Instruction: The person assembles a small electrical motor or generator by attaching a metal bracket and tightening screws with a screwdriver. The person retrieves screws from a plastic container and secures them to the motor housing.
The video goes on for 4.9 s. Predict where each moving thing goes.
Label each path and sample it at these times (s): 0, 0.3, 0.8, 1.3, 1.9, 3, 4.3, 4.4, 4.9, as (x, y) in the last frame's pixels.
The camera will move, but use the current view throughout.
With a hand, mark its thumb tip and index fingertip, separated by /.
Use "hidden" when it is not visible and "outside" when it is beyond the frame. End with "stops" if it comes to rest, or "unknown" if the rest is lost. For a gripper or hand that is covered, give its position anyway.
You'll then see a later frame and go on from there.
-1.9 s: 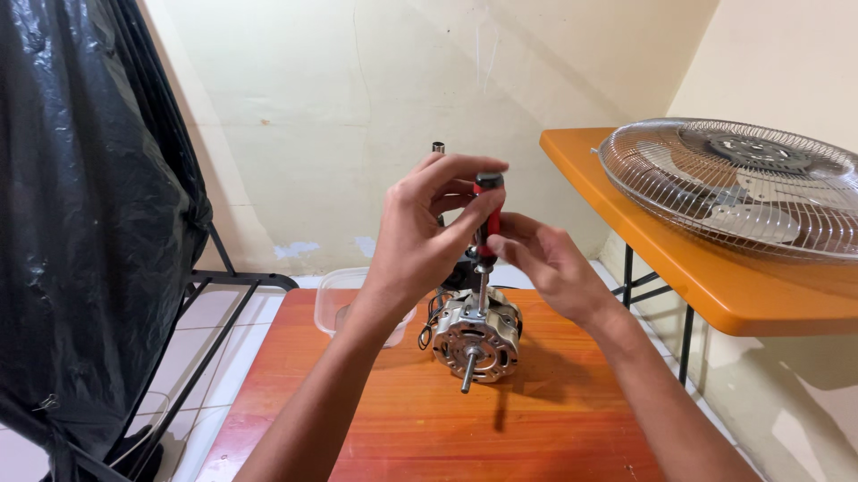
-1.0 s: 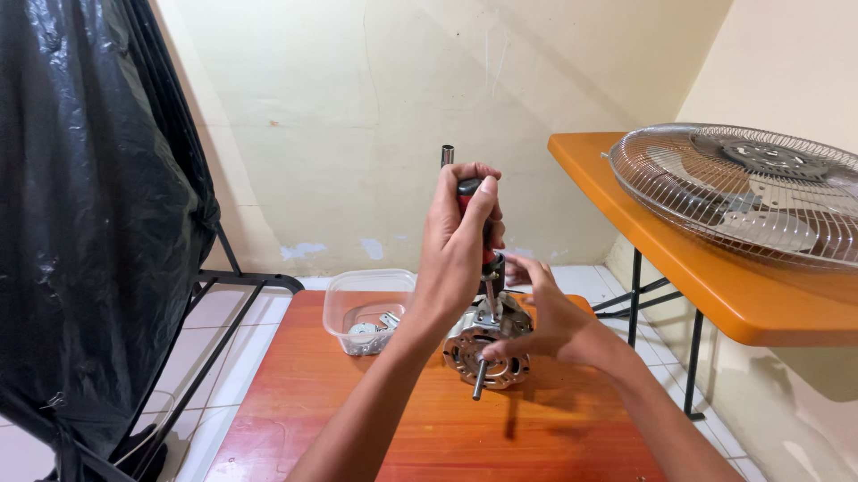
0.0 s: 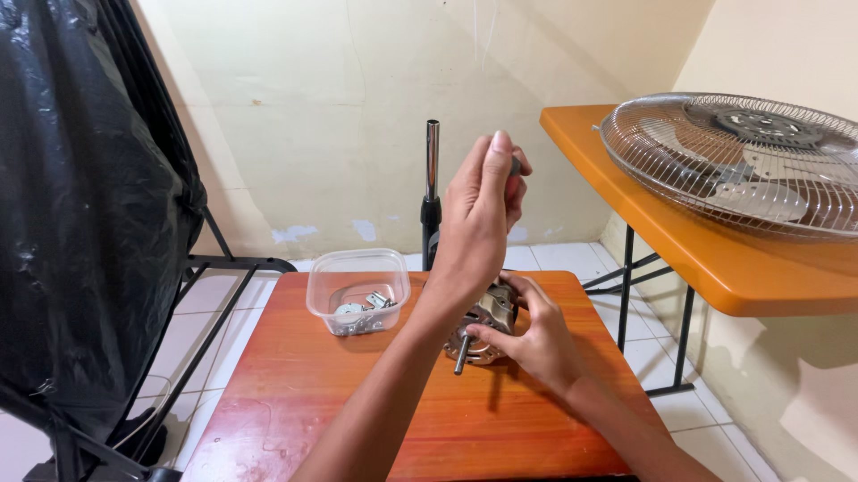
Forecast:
red and black screwdriver: (513, 171) (470, 193) (485, 208) (454, 161) (466, 214) (466, 160) (490, 175) (465, 163) (463, 240)
left hand: (498, 141)/(523, 178) (454, 136)/(476, 167) (484, 126)/(497, 168) (467, 124)/(474, 177) (479, 135)/(464, 174) (491, 127)/(481, 181) (475, 126)/(495, 171) (487, 127)/(485, 182) (478, 143)/(453, 177)

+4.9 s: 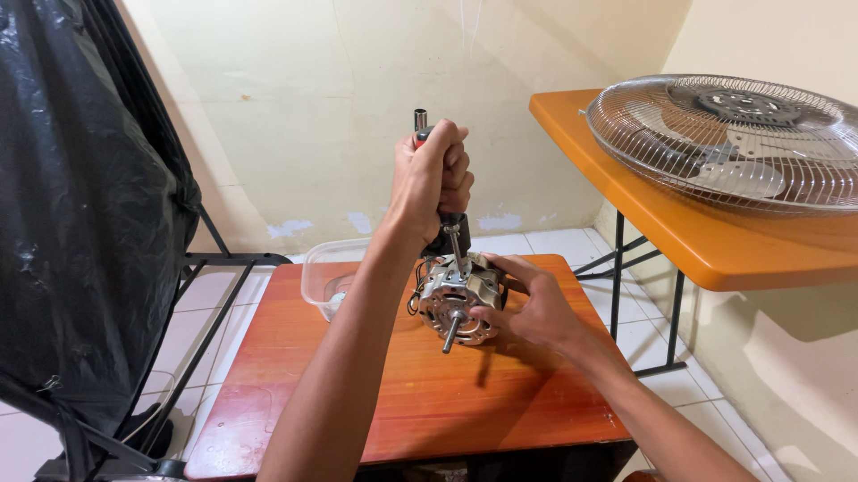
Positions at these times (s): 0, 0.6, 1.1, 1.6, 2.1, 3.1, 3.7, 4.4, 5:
red and black screwdriver: (449, 221) (457, 199) (381, 210) (338, 240) (303, 284) (320, 291) stops
clear plastic container: (332, 278) (332, 278) (332, 278) (332, 278) (348, 268) (372, 277) (367, 276) (359, 261) (363, 269)
left hand: (460, 125)/(436, 160) (480, 139)/(463, 166) (376, 193)/(366, 181) (341, 249)/(332, 248) (328, 292)/(320, 285) (346, 299)/(325, 295) (342, 296)/(324, 296) (343, 289)/(329, 297) (342, 291)/(328, 290)
right hand: (474, 315)/(481, 256) (481, 284)/(485, 252) (457, 245)/(461, 231) (402, 250)/(410, 226) (390, 313)/(378, 299) (391, 260)/(363, 252) (374, 273)/(366, 274) (356, 293)/(353, 285) (380, 274)/(355, 271)

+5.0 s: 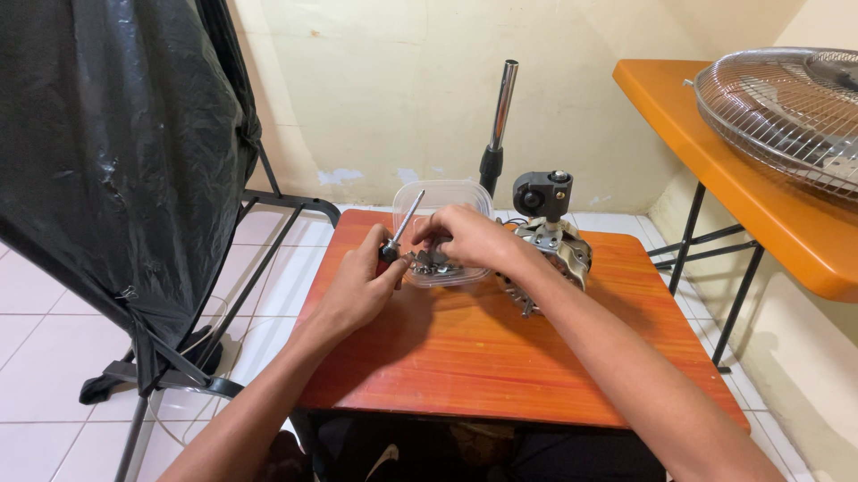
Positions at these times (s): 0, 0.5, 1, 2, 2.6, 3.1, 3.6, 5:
red and black screwdriver: (390, 250) (392, 255) (392, 255) (386, 251) (367, 249) (445, 212) (471, 218) (456, 234)
small metal screw: hidden hidden hidden (433, 249) (494, 249) (537, 234) (530, 238) (532, 231)
left hand: (409, 256)/(394, 253) (411, 261)/(393, 259) (410, 260)/(392, 258) (409, 251)/(391, 253) (384, 233)/(363, 260) (448, 225)/(444, 211) (486, 231)/(484, 205) (457, 245)/(464, 225)
right hand: (443, 244)/(417, 238) (458, 254)/(442, 256) (443, 268)/(440, 264) (442, 250)/(426, 240) (512, 256)/(497, 242) (552, 245)/(542, 230) (550, 252)/(538, 236) (562, 246)/(534, 229)

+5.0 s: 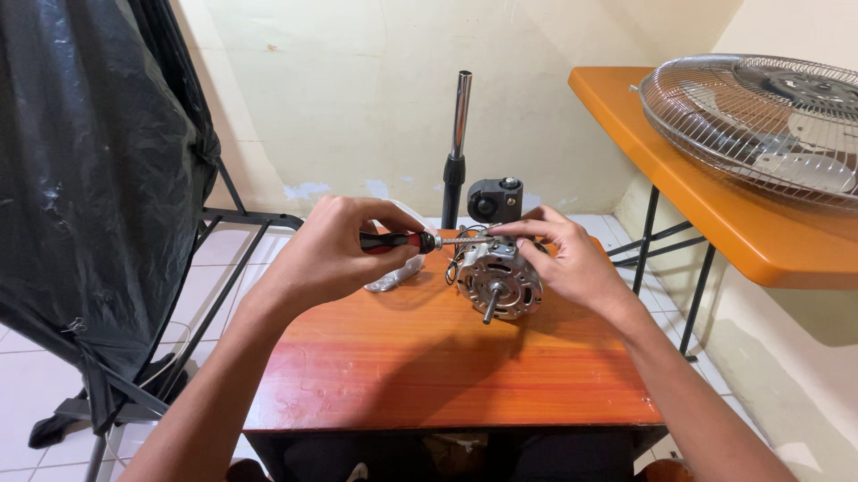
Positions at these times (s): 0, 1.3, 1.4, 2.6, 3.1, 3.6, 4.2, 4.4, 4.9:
red and black screwdriver: (413, 241) (381, 221) (381, 223) (421, 163) (416, 173) (413, 183) (417, 187) (420, 188) (468, 172)
left hand: (414, 252)/(421, 232) (373, 220)/(381, 217) (376, 220)/(381, 211) (391, 163)/(388, 155) (387, 161)/(382, 151) (397, 166)/(376, 142) (413, 178)/(388, 144) (419, 181)/(395, 145) (467, 162)/(468, 64)
right hand: (521, 247)/(494, 232) (418, 296)/(407, 289) (416, 293)/(404, 287) (503, 247)/(494, 229) (507, 241)/(499, 231) (511, 253)/(496, 240) (511, 246)/(503, 235) (510, 242)/(500, 230) (519, 248)/(498, 234)

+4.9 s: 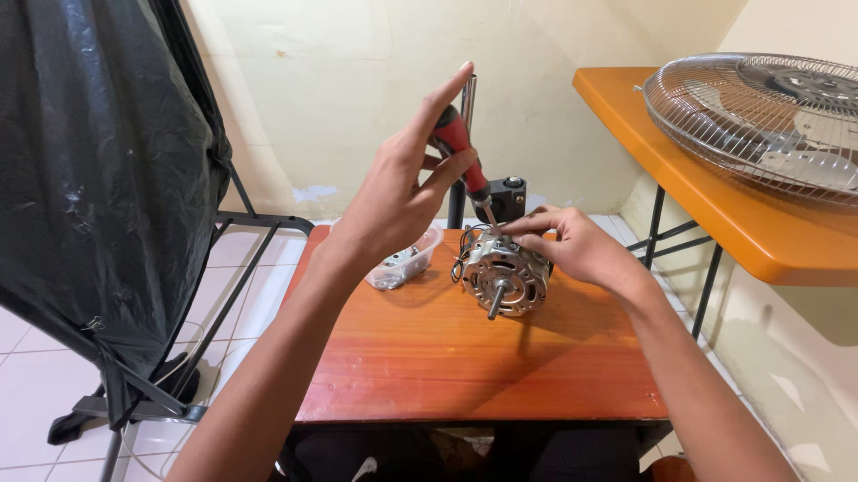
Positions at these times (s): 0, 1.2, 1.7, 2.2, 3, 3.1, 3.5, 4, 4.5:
red and black screwdriver: (469, 170) (486, 159) (494, 159) (503, 155) (501, 152) (508, 148) (511, 148) (508, 153) (504, 151)
left hand: (468, 160)/(469, 65) (489, 141)/(508, 74) (507, 140)/(512, 70) (519, 123)/(505, 89) (524, 105)/(504, 76) (525, 100)/(526, 65) (535, 107)/(523, 86) (534, 124)/(525, 62) (533, 138)/(497, 49)
right hand: (521, 246)/(501, 232) (509, 249)/(500, 237) (509, 248)/(501, 236) (513, 244)/(503, 231) (497, 154)/(493, 138) (495, 156)/(491, 142) (496, 154)/(491, 132) (504, 148)/(489, 111) (496, 168)/(490, 112)

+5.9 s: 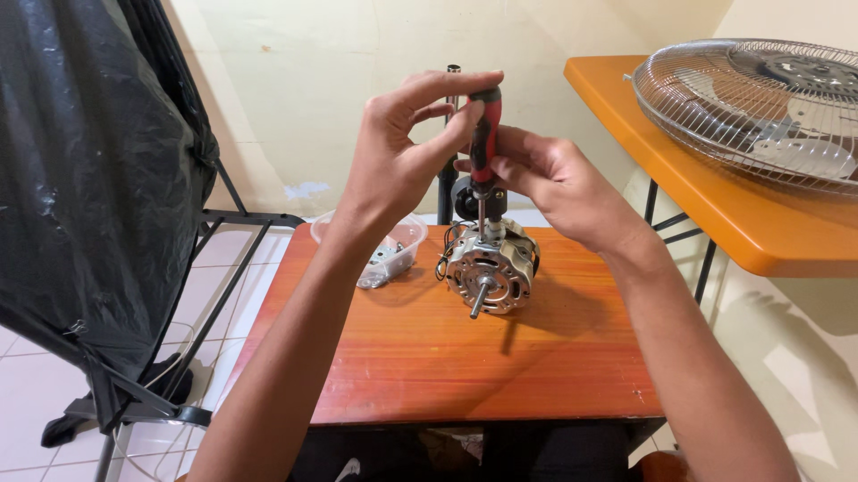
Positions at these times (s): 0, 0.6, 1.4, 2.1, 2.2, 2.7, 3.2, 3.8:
red and black screwdriver: (483, 150) (477, 147) (486, 155) (468, 169) (463, 178) (458, 155) (464, 152) (478, 153)
left hand: (480, 109)/(498, 75) (473, 110)/(481, 74) (496, 115)/(488, 66) (476, 88)/(478, 92) (469, 78)/(465, 103) (447, 63)/(454, 96) (443, 56)/(471, 90) (481, 68)/(487, 104)
right hand: (491, 162)/(469, 139) (484, 170)/(472, 136) (489, 144)/(471, 136) (476, 243)/(489, 162) (472, 266)/(489, 197) (472, 282)/(491, 178) (465, 279)/(478, 165) (475, 283)/(486, 174)

